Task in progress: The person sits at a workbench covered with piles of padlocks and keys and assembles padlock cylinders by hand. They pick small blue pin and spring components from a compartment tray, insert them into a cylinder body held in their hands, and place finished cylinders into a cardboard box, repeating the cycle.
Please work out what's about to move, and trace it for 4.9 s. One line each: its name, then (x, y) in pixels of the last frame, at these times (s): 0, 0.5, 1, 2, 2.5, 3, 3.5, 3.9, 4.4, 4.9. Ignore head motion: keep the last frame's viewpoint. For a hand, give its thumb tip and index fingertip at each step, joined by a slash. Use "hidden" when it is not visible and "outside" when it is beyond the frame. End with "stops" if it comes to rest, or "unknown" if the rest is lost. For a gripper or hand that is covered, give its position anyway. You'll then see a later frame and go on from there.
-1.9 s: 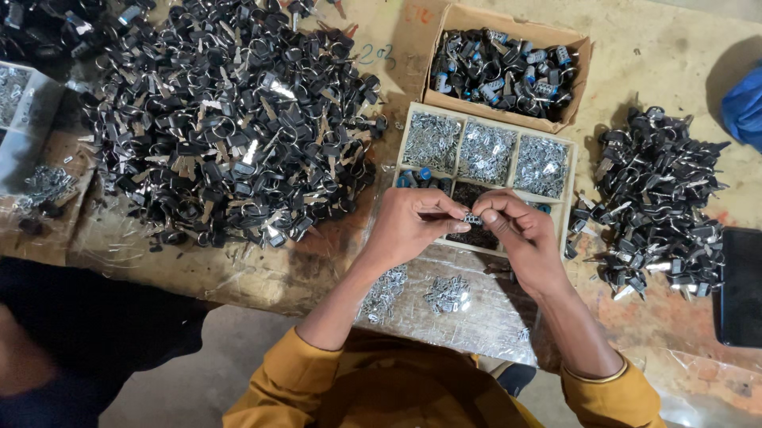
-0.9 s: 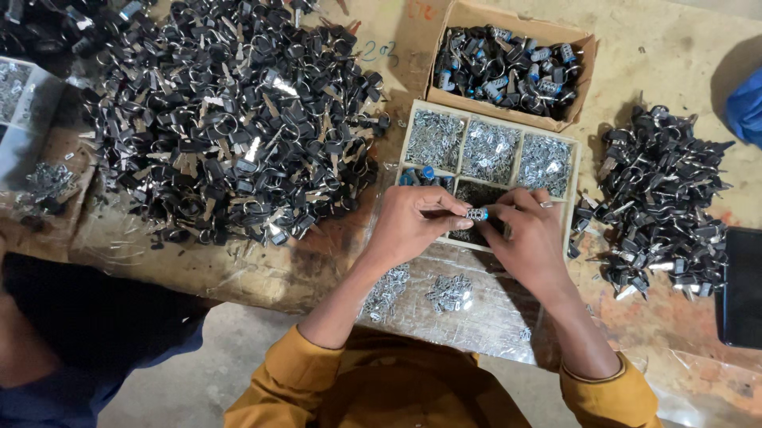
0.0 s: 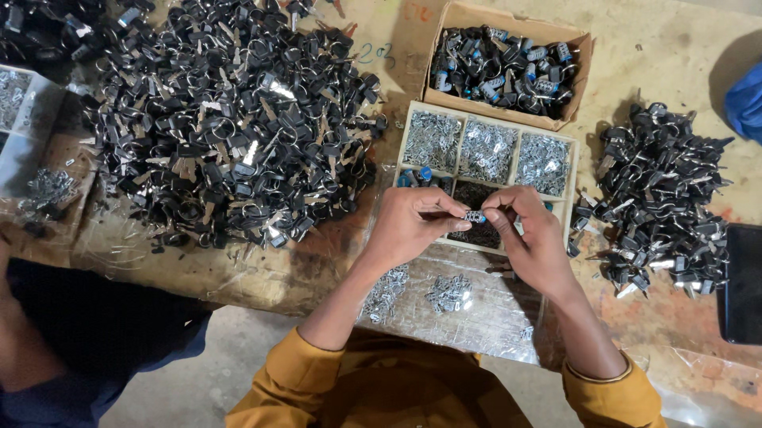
grey lock cylinder with blue cap: (474, 216) (470, 218) (473, 215) (462, 324) (458, 416) (477, 418) (500, 422) (514, 427) (502, 418) (490, 412)
left hand: (466, 224)/(462, 211) (464, 226)/(462, 214) (464, 223)/(462, 211) (451, 333)/(450, 320) (449, 427)/(449, 405) outside/(466, 407) outside/(483, 417) outside outside/(486, 414) (480, 425)/(474, 409)
right hand: (488, 215)/(490, 207) (482, 218)/(486, 207) (489, 211)/(483, 200) (550, 355)/(566, 350) outside/(571, 402) outside outside outside outside/(583, 413) outside/(592, 420)

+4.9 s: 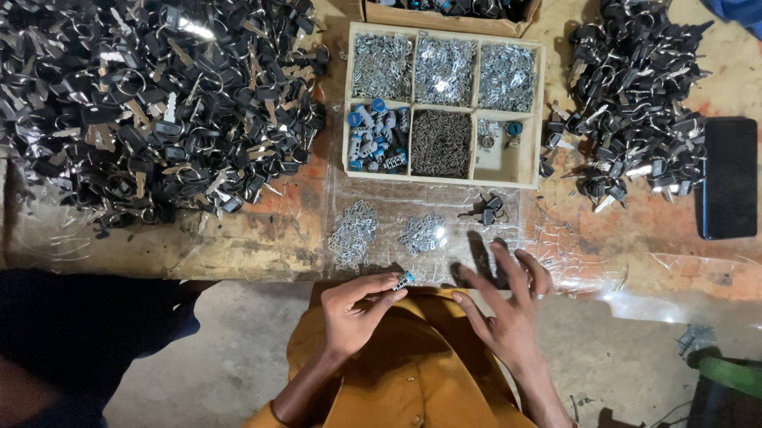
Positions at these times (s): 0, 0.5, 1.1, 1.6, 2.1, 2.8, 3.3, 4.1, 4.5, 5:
grey lock cylinder with blue cap: (404, 281) (402, 277) (406, 277) (365, 278) (413, 277) (405, 279) (399, 274) (401, 274) (348, 273) (392, 282)
left hand: (397, 291)/(392, 280) (395, 289)/(390, 277) (399, 290)/(396, 277) (362, 290)/(352, 282) (407, 290)/(402, 278) (400, 289)/(396, 281) (393, 286)/(387, 273) (393, 288)/(392, 279) (344, 290)/(335, 281) (389, 294)/(381, 282)
right hand: (458, 294)/(468, 271) (461, 290)/(466, 282) (417, 288)/(423, 277) (388, 286)/(383, 267) (445, 274)/(445, 265) (420, 289)/(418, 271) (431, 292)/(428, 281) (409, 289)/(415, 277) (383, 284)/(382, 258) (412, 285)/(411, 278)

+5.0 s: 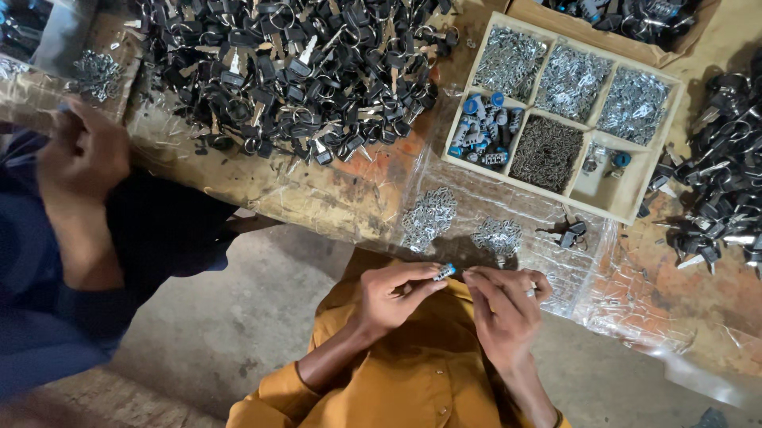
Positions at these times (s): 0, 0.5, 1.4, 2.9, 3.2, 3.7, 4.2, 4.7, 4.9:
grey lock cylinder with blue cap: (444, 272) (453, 273) (441, 278) (413, 281) (430, 294) (449, 288) (459, 303) (465, 337) (464, 334)
black-headed keys on a ring: (569, 234) (569, 234) (569, 234) (569, 234) (569, 234) (569, 234) (569, 234) (627, 276) (646, 329)
left hand: (437, 283)/(433, 269) (442, 286)/(440, 273) (431, 290)/(430, 283) (406, 297)/(397, 285) (422, 307)/(416, 295) (441, 303)/(438, 284) (442, 313)/(445, 304) (463, 342)/(465, 326) (460, 333)/(464, 322)
right hand: (467, 282)/(470, 274) (456, 288)/(472, 273) (447, 297)/(448, 286) (440, 294)/(442, 285) (479, 284)/(484, 272) (464, 306)/(470, 299) (456, 318)/(469, 294) (592, 285)/(612, 271) (663, 341)/(684, 335)

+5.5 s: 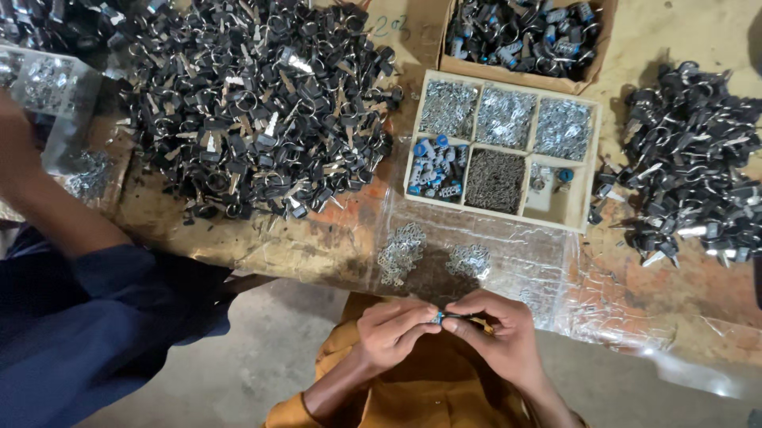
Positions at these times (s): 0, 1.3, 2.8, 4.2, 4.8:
grey lock cylinder with blue cap: hidden hidden (687, 214) outside outside
black-headed keys on a ring: (596, 207) (648, 225) (613, 293) (701, 297) (701, 297)
left hand: (438, 324)/(431, 309) (462, 287)/(457, 273) (684, 231)/(689, 206) outside outside
right hand: (450, 325)/(452, 311) (700, 254)/(706, 233) (757, 345)/outside outside outside

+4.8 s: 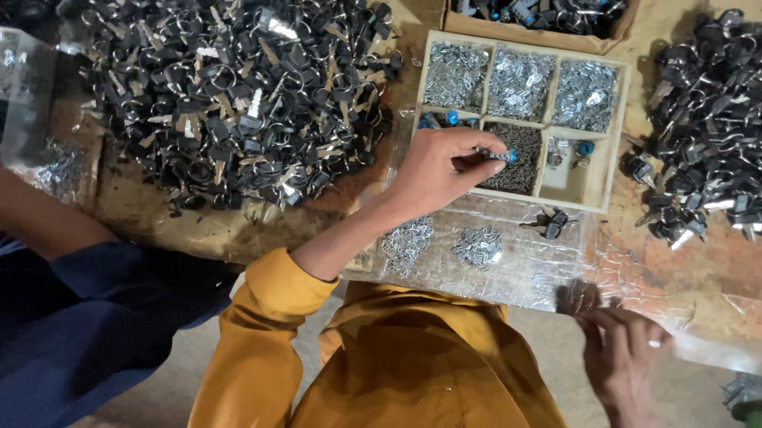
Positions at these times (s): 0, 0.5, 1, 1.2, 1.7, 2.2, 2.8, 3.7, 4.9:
grey lock cylinder with blue cap: (502, 156) (505, 152) (544, 161) (556, 169) (563, 170) (565, 173) (569, 170) (556, 172) (570, 116)
left hand: (498, 165)/(504, 149) (504, 162)/(507, 143) (541, 171)/(551, 157) (551, 178)/(558, 162) (556, 180)/(564, 162) (563, 182)/(569, 165) (562, 180)/(570, 163) (550, 182)/(559, 164) (567, 130)/(569, 103)
right hand: (579, 320)/(586, 312) (462, 297)/(447, 271) (646, 306)/(704, 297) (627, 324)/(684, 293) (660, 328)/(670, 317) (565, 310)/(565, 294) (689, 275)/(698, 270) (649, 277)/(651, 260) (597, 119)/(589, 110)

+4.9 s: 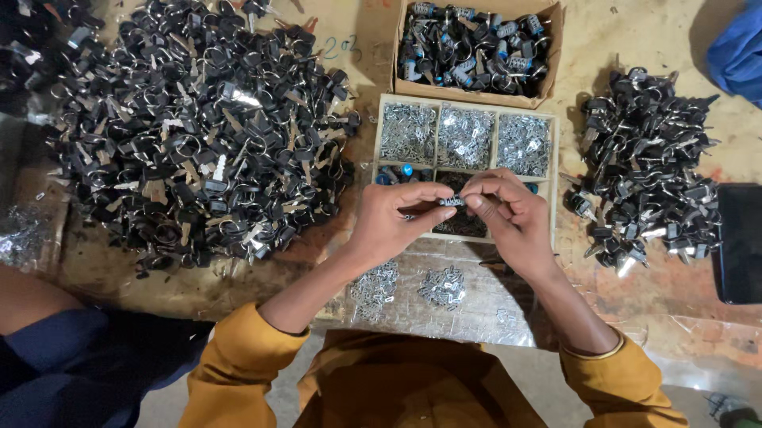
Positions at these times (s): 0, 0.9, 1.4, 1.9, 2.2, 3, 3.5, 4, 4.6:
grey lock cylinder with blue cap: (451, 201) (449, 190) (446, 185) (444, 183) (441, 187) (434, 190) (437, 186) (435, 188) (440, 178)
left hand: (448, 213)/(448, 191) (445, 203)/(440, 186) (441, 198)/(436, 181) (438, 196)/(436, 179) (438, 198)/(435, 180) (434, 200)/(430, 181) (433, 195)/(430, 183) (433, 194)/(430, 184) (429, 189)/(425, 178)
right hand: (473, 202)/(466, 195) (470, 187)/(464, 172) (468, 180)/(473, 171) (465, 187)/(482, 164) (463, 188)/(475, 168) (450, 192)/(449, 180) (448, 184)/(446, 179) (447, 188)/(442, 180) (462, 173)/(465, 165)

